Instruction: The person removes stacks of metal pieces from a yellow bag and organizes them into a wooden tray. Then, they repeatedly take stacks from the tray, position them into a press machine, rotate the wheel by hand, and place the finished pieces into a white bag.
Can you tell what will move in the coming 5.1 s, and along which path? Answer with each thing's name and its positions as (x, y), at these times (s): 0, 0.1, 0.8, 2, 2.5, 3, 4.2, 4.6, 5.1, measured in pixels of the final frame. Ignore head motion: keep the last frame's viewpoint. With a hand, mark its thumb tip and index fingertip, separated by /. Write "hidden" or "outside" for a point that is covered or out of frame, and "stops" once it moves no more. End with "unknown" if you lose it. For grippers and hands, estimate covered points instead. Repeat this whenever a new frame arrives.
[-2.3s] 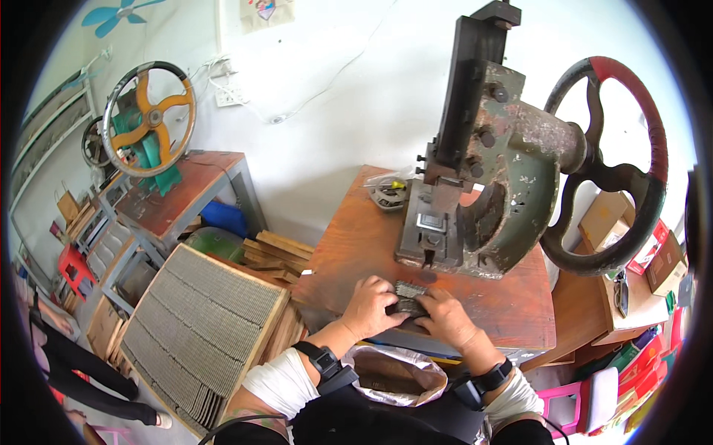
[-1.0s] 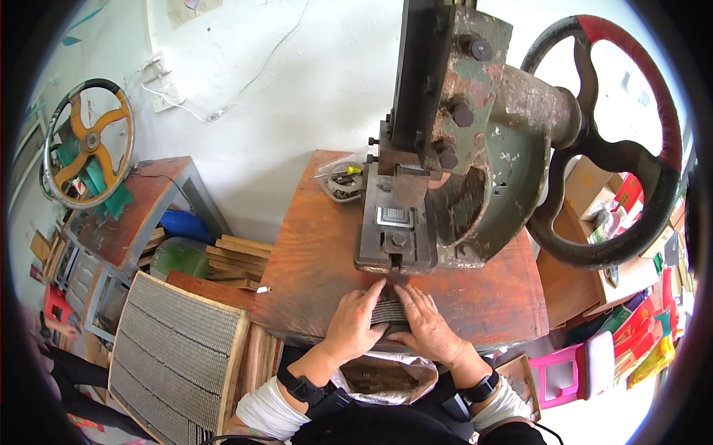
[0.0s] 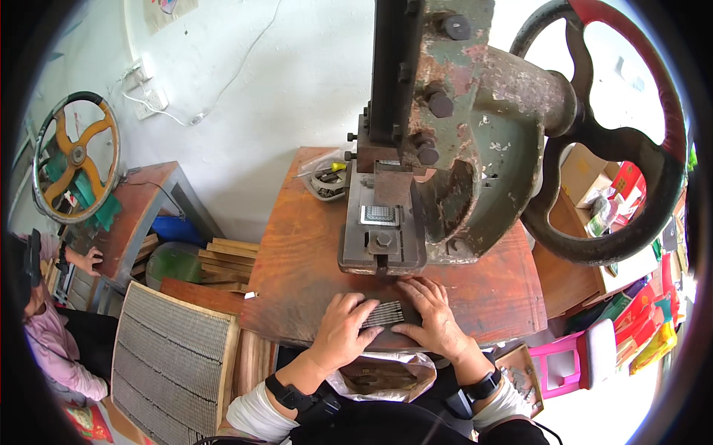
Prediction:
stack of ridged metal strips: (382, 315) (380, 315) (317, 247) (391, 216) (396, 216) (394, 219) (403, 217) (401, 216) (396, 220)
left hand: (378, 331)/(376, 299) (376, 331)/(373, 299) (327, 263)/(317, 249) (373, 212)/(376, 189) (375, 215)/(380, 191) (376, 211)/(381, 192) (382, 221)/(384, 197) (378, 218)/(378, 192) (376, 223)/(380, 200)
right hand: (394, 330)/(402, 282) (394, 330)/(394, 287) (395, 326)/(395, 300) (398, 234)/(415, 198) (389, 232)/(409, 195) (389, 243)/(394, 207) (395, 234)/(410, 201) (388, 233)/(402, 196) (390, 238)/(403, 201)

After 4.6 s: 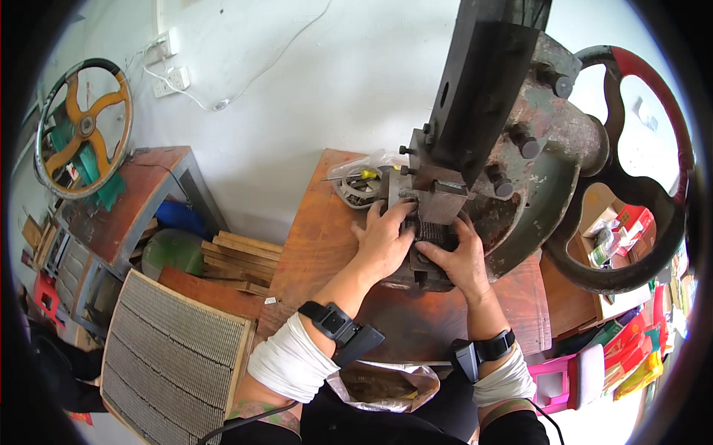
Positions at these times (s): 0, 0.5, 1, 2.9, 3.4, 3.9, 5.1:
stack of ridged metal strips: (433, 233) (429, 236) (424, 235) (420, 241) (401, 221) (315, 281) (419, 320)
left hand: (411, 232)/(412, 206) (408, 236)/(413, 214) (406, 242)/(407, 215) (400, 238)/(411, 211) (421, 236)/(403, 216) (328, 293)/(317, 279) (420, 335)/(409, 307)

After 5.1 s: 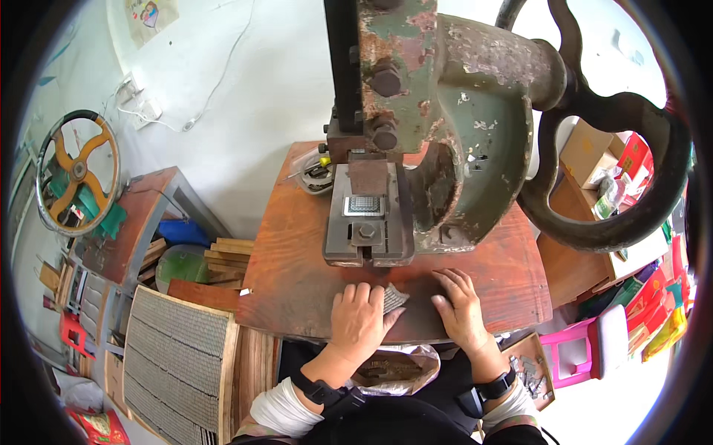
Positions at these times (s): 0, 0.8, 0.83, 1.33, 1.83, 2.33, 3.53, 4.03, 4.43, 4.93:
stack of ridged metal strips: (390, 298) (332, 321) (332, 324) hidden hidden hidden hidden hidden hidden hidden
left hand: (394, 314)/(377, 285) (309, 298)/(347, 310) (308, 299)/(347, 312) (383, 373)/(371, 365) (349, 368)/(348, 345) (292, 432)/(283, 412) (143, 382)/(129, 379) outside/(181, 444) outside outside
right hand: (422, 305)/(426, 273) (601, 298)/(617, 285) (591, 298)/(607, 286) (527, 318)/(533, 312) (417, 392)/(414, 375) (535, 303)/(545, 291) (382, 338)/(371, 332) (323, 373)/(308, 367) outside outside

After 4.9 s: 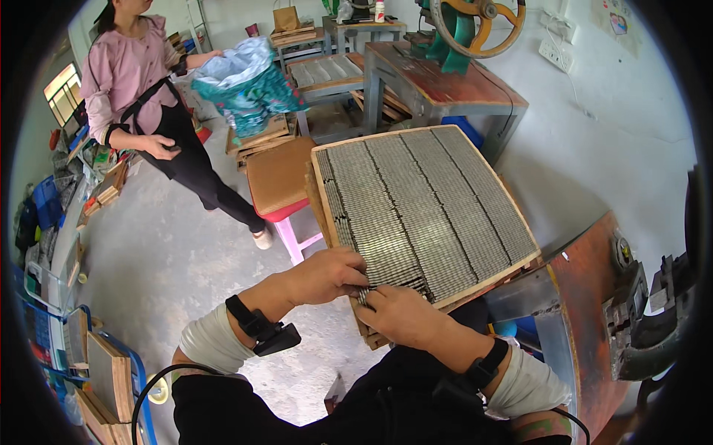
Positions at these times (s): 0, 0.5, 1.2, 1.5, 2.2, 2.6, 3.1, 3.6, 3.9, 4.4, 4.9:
stack of ridged metal strips: (363, 295) (356, 288) (390, 283) (578, 306) (589, 332) (585, 332) (591, 335) stops
stack of ridged metal strips: hidden hidden hidden hidden (352, 243) (352, 243) (345, 243) (340, 230) (339, 240) (348, 241) (542, 287)
left hand: (353, 296)/(366, 285) (354, 294)/(371, 280) (365, 294)/(381, 278) (530, 306)/(540, 289) (556, 336)/(574, 315) (333, 250)/(342, 224) (334, 235)/(345, 222) (335, 243)/(349, 226) (333, 250)/(351, 231) (339, 250)/(348, 235) (519, 290)/(533, 271)
right hand: (373, 321)/(363, 306) (381, 321)/(368, 306) (372, 296)/(385, 275) (539, 315)/(558, 293) (580, 346)/(593, 328) (579, 349)/(596, 327) (428, 294)/(434, 272) (349, 265)/(341, 255) (355, 262)/(348, 254) (345, 257)/(353, 236) (527, 302)/(549, 279)

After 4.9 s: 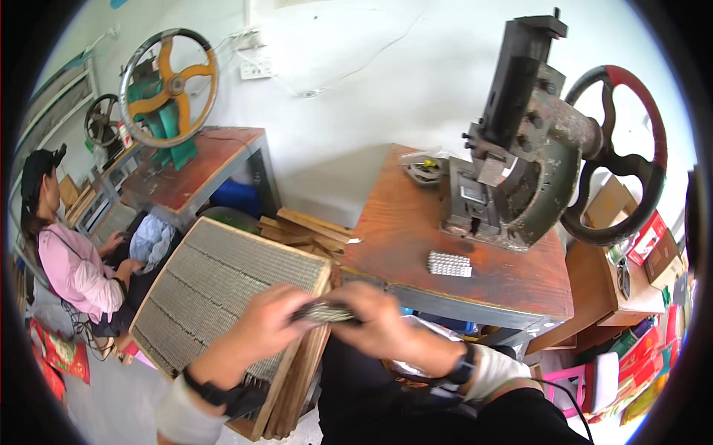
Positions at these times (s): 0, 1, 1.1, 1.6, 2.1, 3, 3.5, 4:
stack of ridged metal strips: (450, 264) (451, 274) (449, 275) (453, 271) (435, 266) (458, 223) (469, 199) (462, 205)
left hand: (316, 326)/(312, 303) (442, 290)/(447, 253) (442, 290)/(447, 254) (440, 289)/(441, 261) (433, 278)/(423, 262) (468, 200)/(453, 194) (467, 193)/(472, 180) (449, 193)/(457, 179)
right hand: (332, 327)/(326, 300) (449, 297)/(468, 257) (444, 300)/(466, 259) (464, 290)/(466, 257) (653, 198)/(646, 202) (653, 109)/(653, 128) (659, 119)/(654, 138) unknown

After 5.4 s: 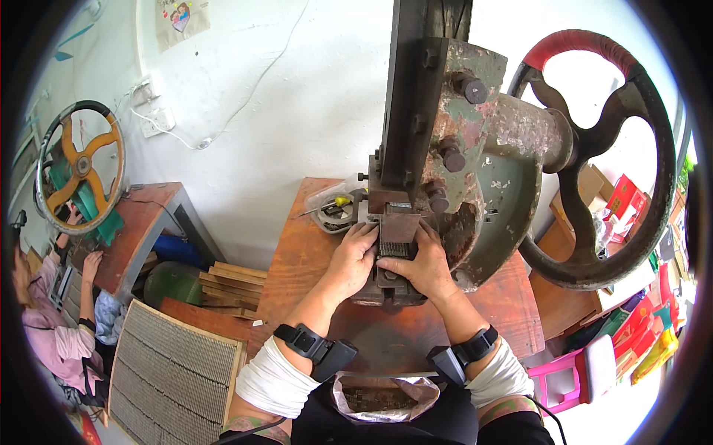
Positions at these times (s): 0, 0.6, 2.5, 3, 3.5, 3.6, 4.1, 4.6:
stack of ridged metal strips: (394, 247) (392, 252) (391, 254) (379, 242) (307, 294) (319, 328) (369, 340) (374, 340)
left hand: (371, 250)/(382, 228) (372, 256)/(377, 233) (376, 260)/(389, 235) (395, 254)/(378, 235) (320, 304)/(306, 293) (332, 338)/(315, 321) (374, 354)/(353, 311) (370, 357)/(348, 310)
right hand: (383, 269)/(412, 220) (648, 103)/(645, 83) (623, 240)/(621, 244) unknown

